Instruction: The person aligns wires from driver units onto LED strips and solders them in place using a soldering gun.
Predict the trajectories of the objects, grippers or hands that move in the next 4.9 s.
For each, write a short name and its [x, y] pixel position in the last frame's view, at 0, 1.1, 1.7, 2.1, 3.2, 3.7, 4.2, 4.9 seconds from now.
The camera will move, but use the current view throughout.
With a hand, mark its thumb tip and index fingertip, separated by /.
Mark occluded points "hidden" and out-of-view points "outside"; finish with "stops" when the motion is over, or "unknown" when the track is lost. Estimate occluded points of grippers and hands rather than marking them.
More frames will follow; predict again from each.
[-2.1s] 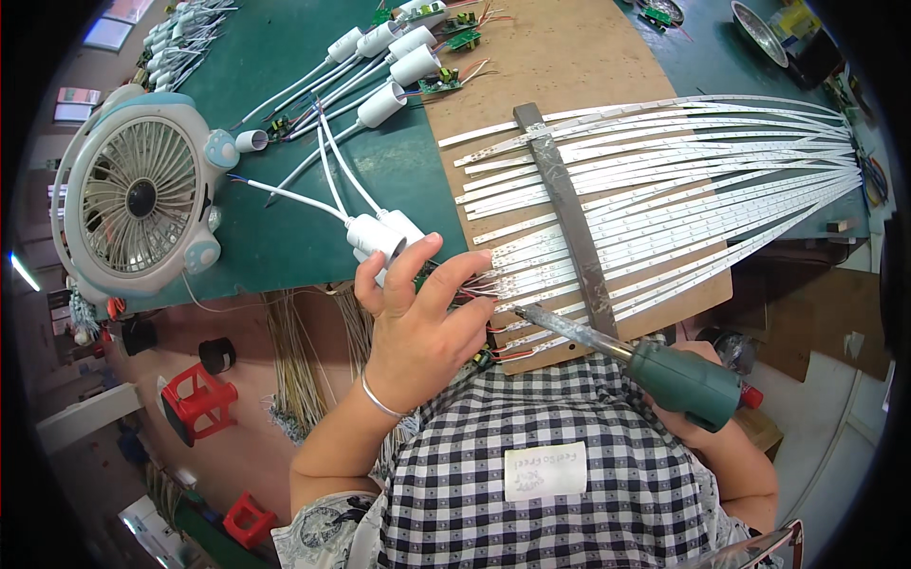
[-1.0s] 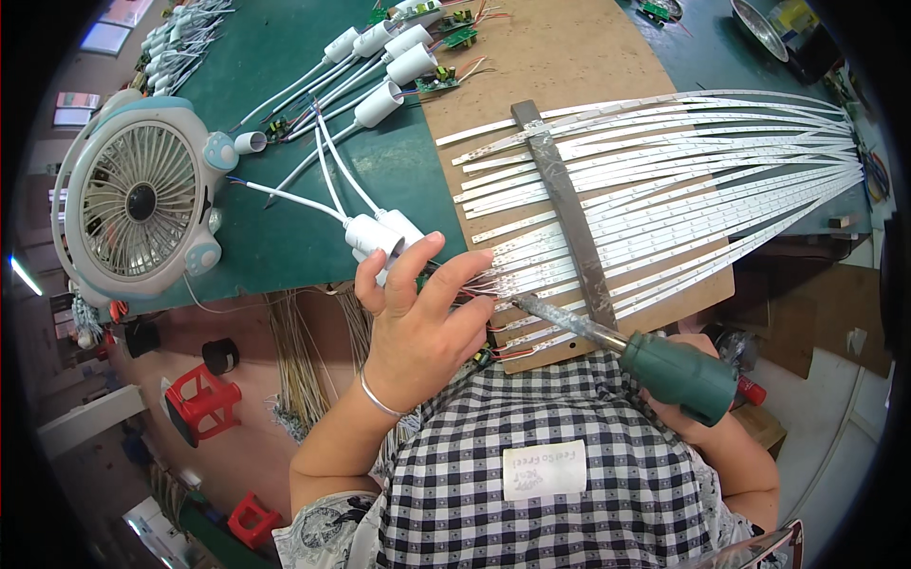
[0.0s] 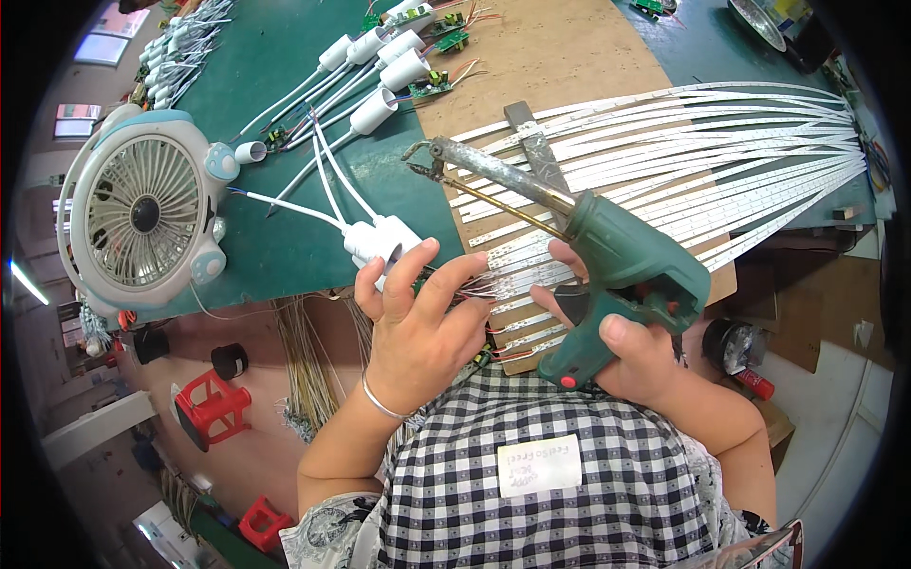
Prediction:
green soldering gun: [615, 263] hidden [602, 257] [624, 291] [668, 370] [692, 355] [711, 324] [729, 298]
left hand: [472, 317]/[476, 315] [462, 317]/[468, 306] [469, 325]/[477, 316] [467, 319]/[470, 313] [471, 315]/[476, 319] [471, 314]/[477, 318] [468, 311]/[471, 314] [420, 287]/[413, 266]

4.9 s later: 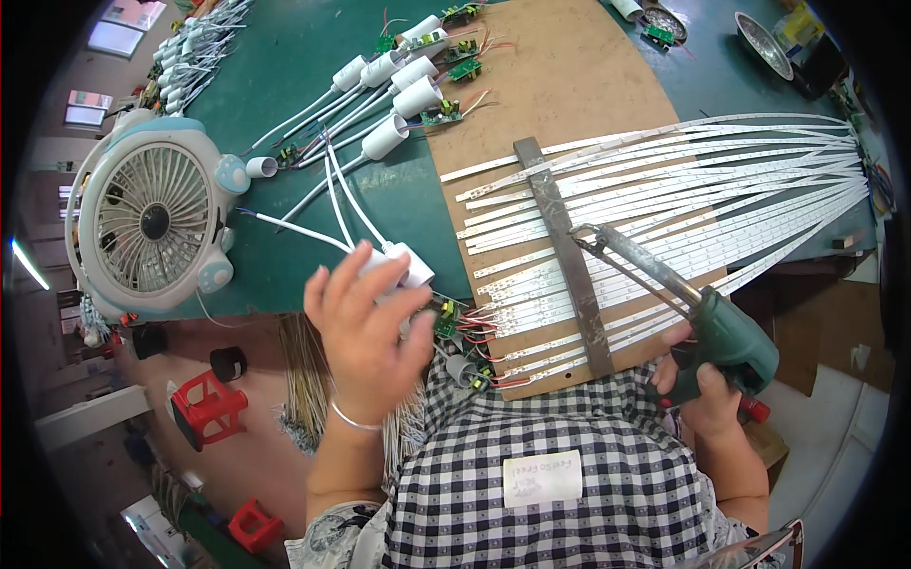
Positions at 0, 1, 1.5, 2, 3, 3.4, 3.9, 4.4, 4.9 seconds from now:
green soldering gun: [723, 334] [732, 299] [747, 303] [743, 313] [654, 267] [600, 261] [611, 260] [605, 263] [590, 272]
bunch of white driver units: [399, 269] [443, 361] [427, 346] stops
white driver unit with cable: [384, 137] [384, 137] [363, 177] [316, 231] [420, 302] [432, 326] [424, 333] stops
left hand: [424, 316]/[417, 296] [483, 385]/[471, 346] [356, 199]/[365, 160] [414, 207]/[406, 196] [507, 323]/[515, 307] [521, 340]/[523, 323] [534, 353]/[533, 339] [523, 342]/[521, 333] [520, 348]/[516, 338]
right hand: [707, 370]/[679, 323] [720, 336]/[695, 281] [736, 339]/[701, 298] [729, 351]/[694, 307] [598, 342]/[590, 306] [547, 344]/[545, 311] [557, 335]/[560, 325] [553, 346]/[558, 326] [546, 356]/[550, 325]

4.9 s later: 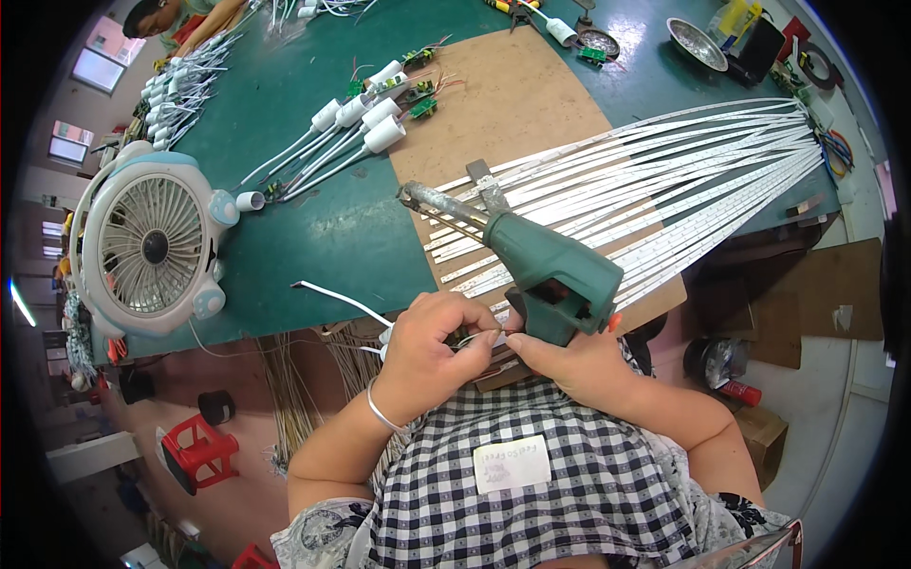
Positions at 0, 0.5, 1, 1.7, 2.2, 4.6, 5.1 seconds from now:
green soldering gun: [541, 265] [526, 290] [646, 305] [652, 327] [644, 334] [521, 232] [521, 232]
white driver unit with cable: [397, 327] [393, 337] [390, 330] [356, 283] hidden hidden hidden
left hand: [487, 339]/[482, 330] [490, 358]/[493, 347] [439, 312]/[436, 310] [382, 278]/[385, 264] [430, 310]/[437, 299] stops
right hand: [510, 342]/[511, 317] [507, 354]/[512, 317] [596, 360]/[594, 344] [610, 376]/[594, 345] [609, 377]/[593, 339] [493, 302]/[492, 255] [494, 300]/[493, 255]

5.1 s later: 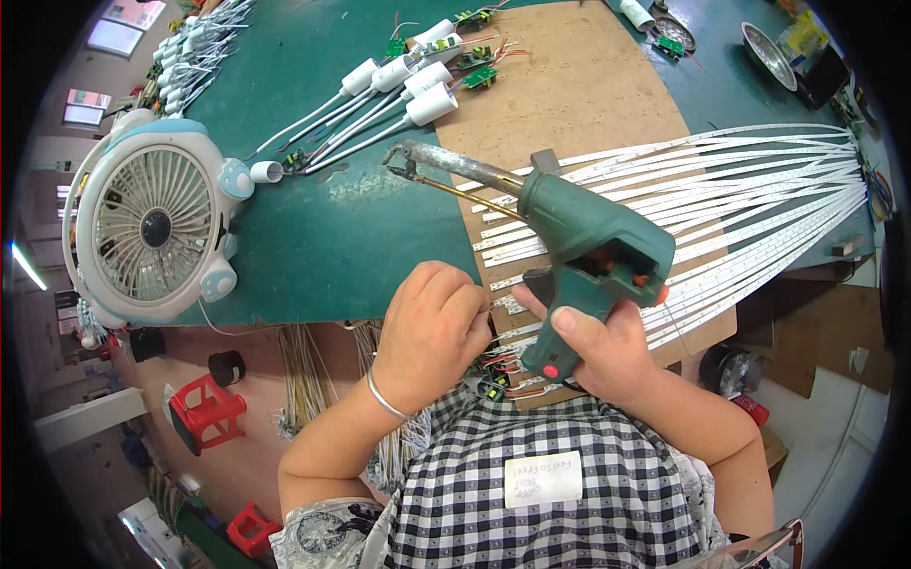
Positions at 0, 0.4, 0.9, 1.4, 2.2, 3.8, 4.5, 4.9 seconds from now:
green soldering gun: [587, 242] [714, 322] [656, 386] [711, 344] [598, 255] hidden [602, 250] [702, 308]
right hand: [550, 319]/[549, 260] [655, 383]/[644, 317] [634, 407]/[635, 397] [667, 388]/[672, 331] [568, 330]/[568, 256] unknown

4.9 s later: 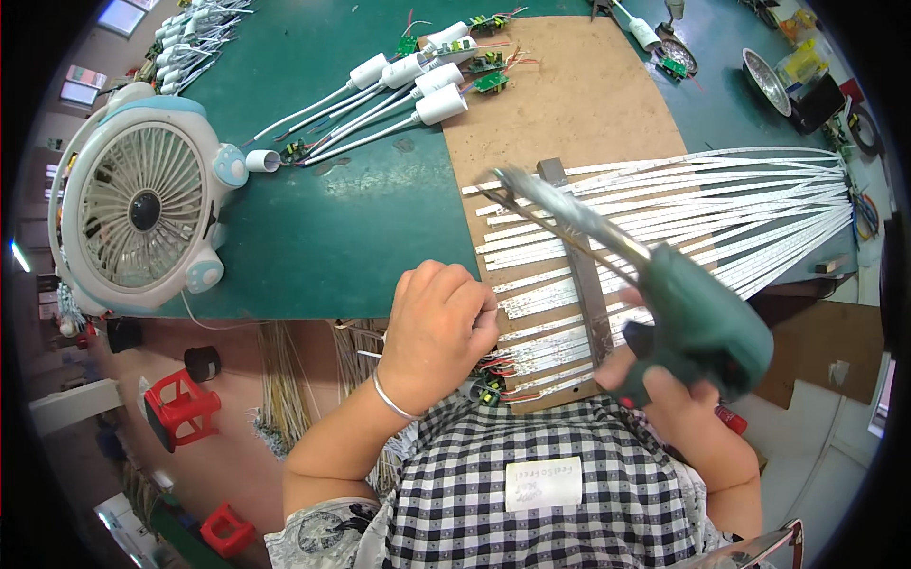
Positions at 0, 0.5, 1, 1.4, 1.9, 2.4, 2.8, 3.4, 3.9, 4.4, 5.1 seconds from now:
green soldering gun: [693, 313] [658, 392] [656, 385] [716, 346] [726, 339] [730, 323] [732, 325] [716, 348] [673, 395] [659, 391] [655, 390]
white driver unit with cable: [441, 105] [441, 105] [441, 105] [441, 105] [437, 107] [358, 231] [353, 238] [374, 252] [396, 275] stops
right hand: [635, 374]/[629, 297] [624, 415]/[618, 399] [625, 408]/[626, 387] [674, 383]/[682, 327] [691, 373]/[700, 317] [695, 357]/[690, 310] [699, 363]/[699, 313] [683, 381]/[674, 338] [644, 415]/[634, 388] [626, 397]/[626, 391] [623, 402]/[623, 397]

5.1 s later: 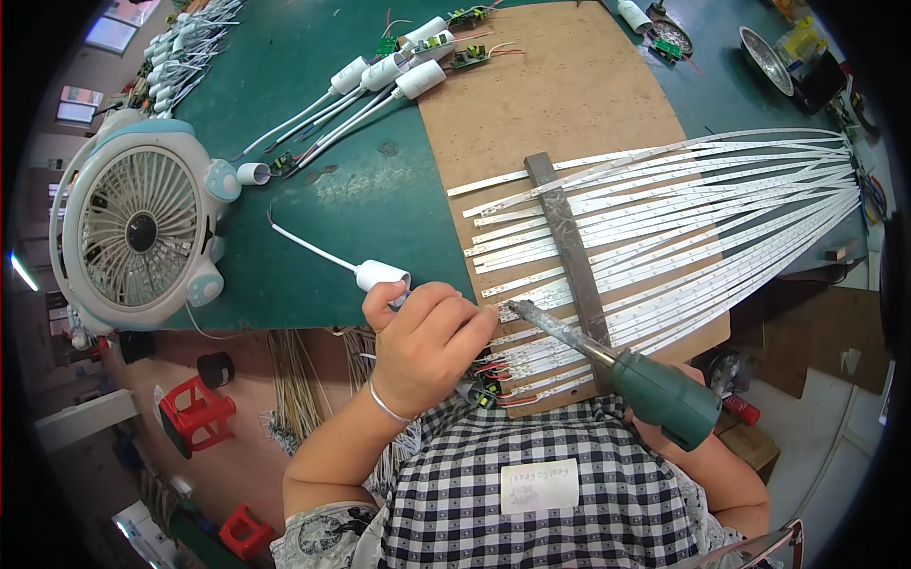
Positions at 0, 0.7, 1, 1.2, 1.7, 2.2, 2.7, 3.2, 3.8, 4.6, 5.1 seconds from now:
green soldering gun: [658, 390] [658, 394] [655, 393] [679, 383] [679, 382] [677, 380] [677, 381] [671, 379] [652, 381] hidden [855, 211]
right hand: [624, 402]/[625, 398] [626, 397]/[626, 393] [625, 400]/[627, 396] [638, 408]/[636, 383] [641, 408]/[637, 371] [640, 397]/[636, 379] [640, 407]/[636, 380] [636, 403]/[632, 375] [625, 397]/[624, 385] [858, 146]/[850, 135] [834, 220]/[829, 189]

